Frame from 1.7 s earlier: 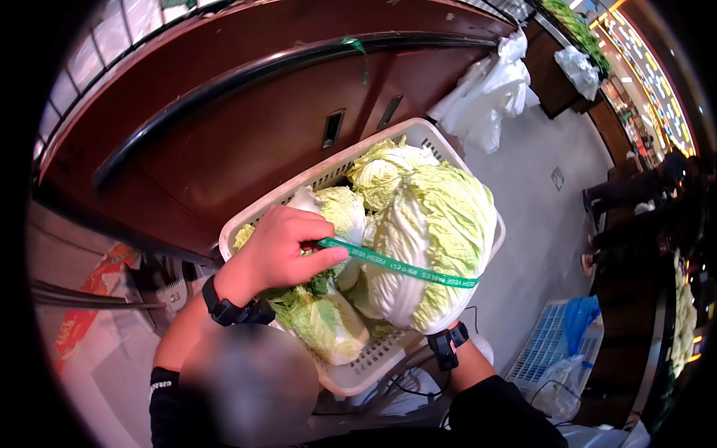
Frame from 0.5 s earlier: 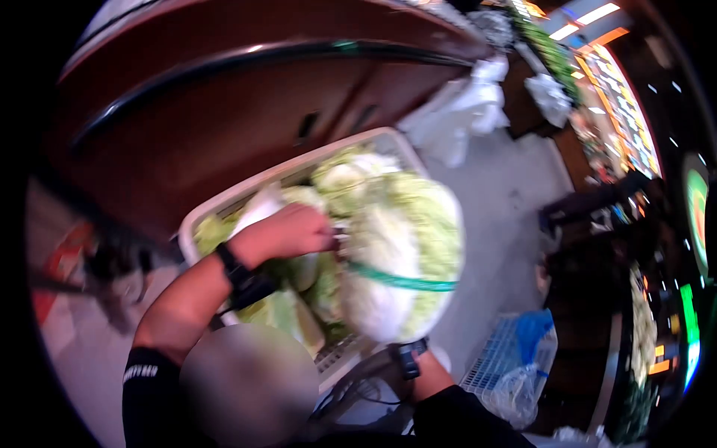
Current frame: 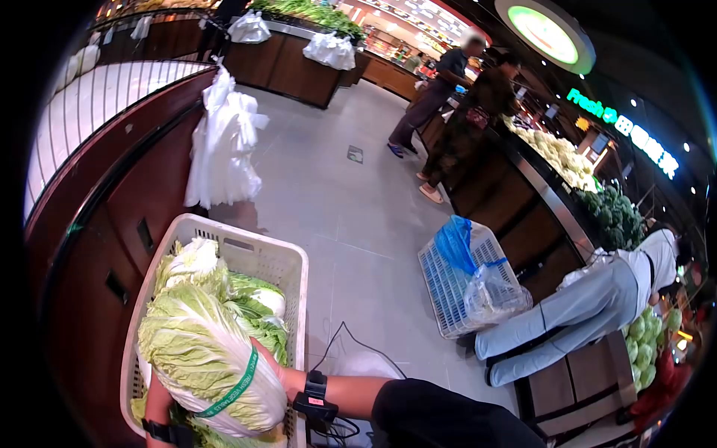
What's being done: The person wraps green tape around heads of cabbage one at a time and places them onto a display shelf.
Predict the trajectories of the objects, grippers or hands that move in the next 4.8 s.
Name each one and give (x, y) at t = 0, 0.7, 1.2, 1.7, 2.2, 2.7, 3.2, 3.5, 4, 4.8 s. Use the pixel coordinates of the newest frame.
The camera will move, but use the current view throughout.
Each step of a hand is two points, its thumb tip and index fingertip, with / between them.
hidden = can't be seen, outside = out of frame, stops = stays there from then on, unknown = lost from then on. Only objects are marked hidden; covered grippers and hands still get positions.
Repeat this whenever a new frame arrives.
napa cabbage with green tape band: (213, 358) (194, 336) (186, 343) (173, 357) (165, 362) (169, 364) (174, 358) (177, 355) (187, 359) (215, 363)
roll of green tape: hidden hidden hidden (224, 322) (220, 331) (225, 342) (216, 387) (213, 406) (221, 418) (207, 406)
left hand: (181, 368)/(169, 342) (151, 368)/(163, 346) (176, 384)/(175, 348) (147, 386)/(166, 352) (138, 387)/(155, 356) (148, 386)/(162, 357) (169, 388)/(173, 361) (177, 390)/(176, 360) (189, 394)/(174, 362) (218, 397)/(189, 359)
right hand: (243, 334)/(211, 352) (227, 315)/(195, 326) (209, 332)/(198, 315) (202, 335)/(201, 325) (233, 304)/(227, 304) (234, 322)/(231, 327) (220, 364)/(217, 374) (215, 380)/(213, 374) (224, 418)/(212, 393) (213, 417)/(223, 424)

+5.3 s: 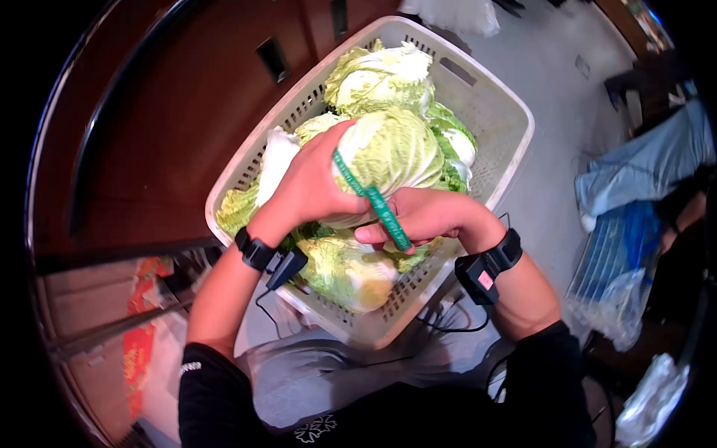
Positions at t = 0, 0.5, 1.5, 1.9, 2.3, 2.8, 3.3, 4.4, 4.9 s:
napa cabbage with green tape band: (387, 160) (406, 165) (395, 179) (401, 183) (397, 192) (396, 196) (392, 201) (397, 213) (398, 215)
roll of green tape: (389, 220) (410, 230) (412, 181) (402, 158) (384, 142) (380, 139) (388, 144) (389, 154) (382, 157)
left hand: (368, 199)/(357, 123) (395, 206)/(396, 140) (399, 216)/(394, 137) (397, 219)/(371, 156) (398, 226)/(377, 168) (403, 198)/(377, 165) (403, 195)/(376, 173) (401, 195)/(389, 184) (396, 184)/(386, 182)
right hand: (357, 238)/(383, 246) (387, 222)/(421, 224) (396, 169)/(407, 158) (389, 144)/(400, 133) (375, 128)/(379, 119) (373, 125)/(381, 117) (370, 131)/(384, 140) (366, 139)/(370, 143) (369, 146)/(364, 146)

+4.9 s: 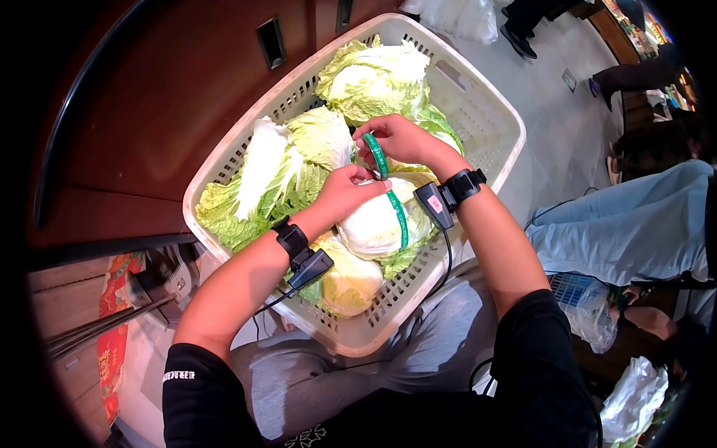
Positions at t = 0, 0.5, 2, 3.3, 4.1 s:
roll of green tape: (374, 157) (372, 156) (382, 169) (360, 175) (368, 155)
left hand: (387, 185)/(376, 183) (383, 180)/(376, 197) (387, 209)/(379, 201) (394, 213)/(387, 195) (395, 208)/(385, 193)
right hand: (362, 144)/(357, 144) (366, 165)/(364, 146) (368, 166)/(370, 163) (377, 198)/(378, 191) (382, 181)/(379, 177)

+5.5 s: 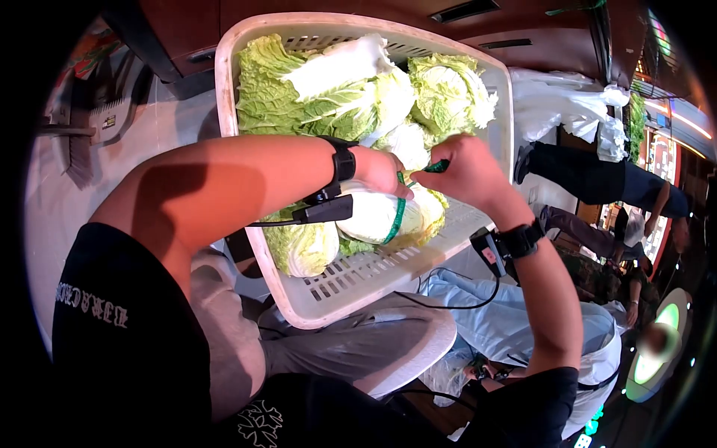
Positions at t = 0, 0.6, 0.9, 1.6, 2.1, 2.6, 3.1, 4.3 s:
napa cabbage with green tape band: (392, 215) (392, 216) (391, 218) (396, 210) (395, 212) (399, 207) (392, 205) (452, 229)
roll of green tape: (437, 167) (440, 176) (438, 180) (441, 166) (438, 167) (467, 167) (519, 179) (500, 211)
left hand: (413, 199)/(395, 170) (410, 199)/(396, 173) (406, 201)/(397, 175) (408, 185)/(403, 180) (413, 184)/(400, 177) (414, 179)/(402, 178) (405, 168)/(394, 175) (476, 191)/(467, 198)
right hand: (423, 179)/(439, 172) (421, 179)/(446, 180) (423, 193)/(447, 199) (423, 174)/(442, 171) (424, 167)/(444, 178) (451, 161)/(468, 174) (532, 156)/(529, 184) (510, 199)/(485, 204)

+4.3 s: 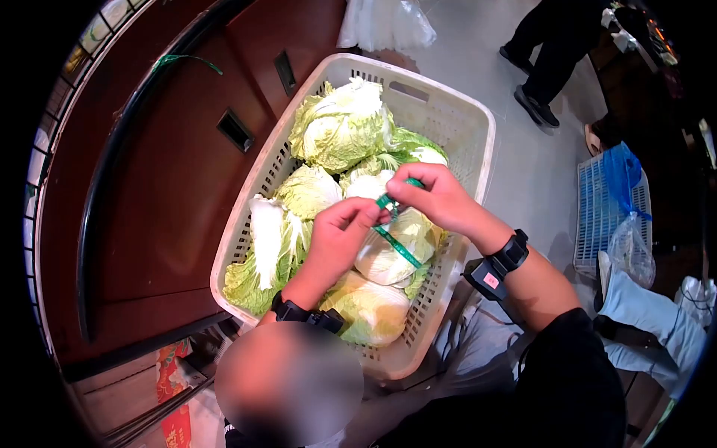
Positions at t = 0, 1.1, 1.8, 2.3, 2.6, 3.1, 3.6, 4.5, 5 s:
napa cabbage with green tape band: (395, 246) (409, 241) (401, 241) (399, 242) (396, 235) (152, 370) hidden hidden hidden
roll of green tape: (403, 193) (463, 139) (468, 134) (483, 136) (492, 141) (547, 159) hidden hidden hidden
left hand: (372, 208)/(383, 211) (397, 231)/(372, 233) (378, 212)/(388, 225) (382, 246)/(386, 236) (364, 229)/(385, 233) (225, 372)/(264, 357) unknown
right hand: (388, 183)/(391, 202) (455, 131)/(450, 146) (461, 130)/(453, 141) (479, 130)/(471, 141) (494, 129)/(487, 144) (560, 154)/(558, 165) unknown

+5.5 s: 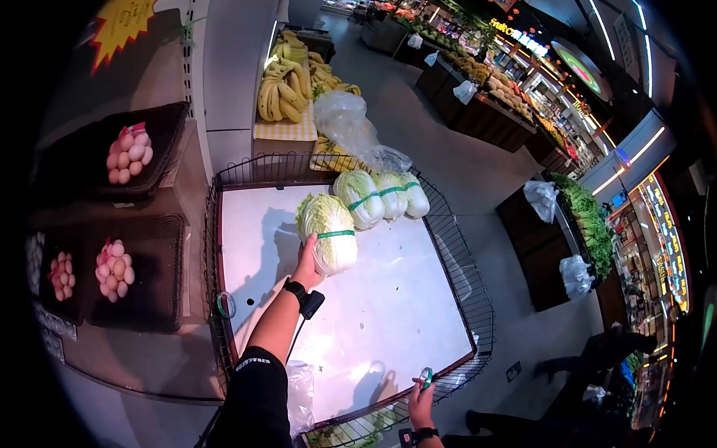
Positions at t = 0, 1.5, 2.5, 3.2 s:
napa cabbage with green tape band: (327, 233) (322, 205) (322, 205) hidden
roll of green tape: (426, 380) (413, 381) outside outside
left hand: (314, 235)/(321, 232) (329, 291)/(329, 288) outside outside
right hand: (417, 385)/(416, 384) (410, 392)/(414, 388) outside outside

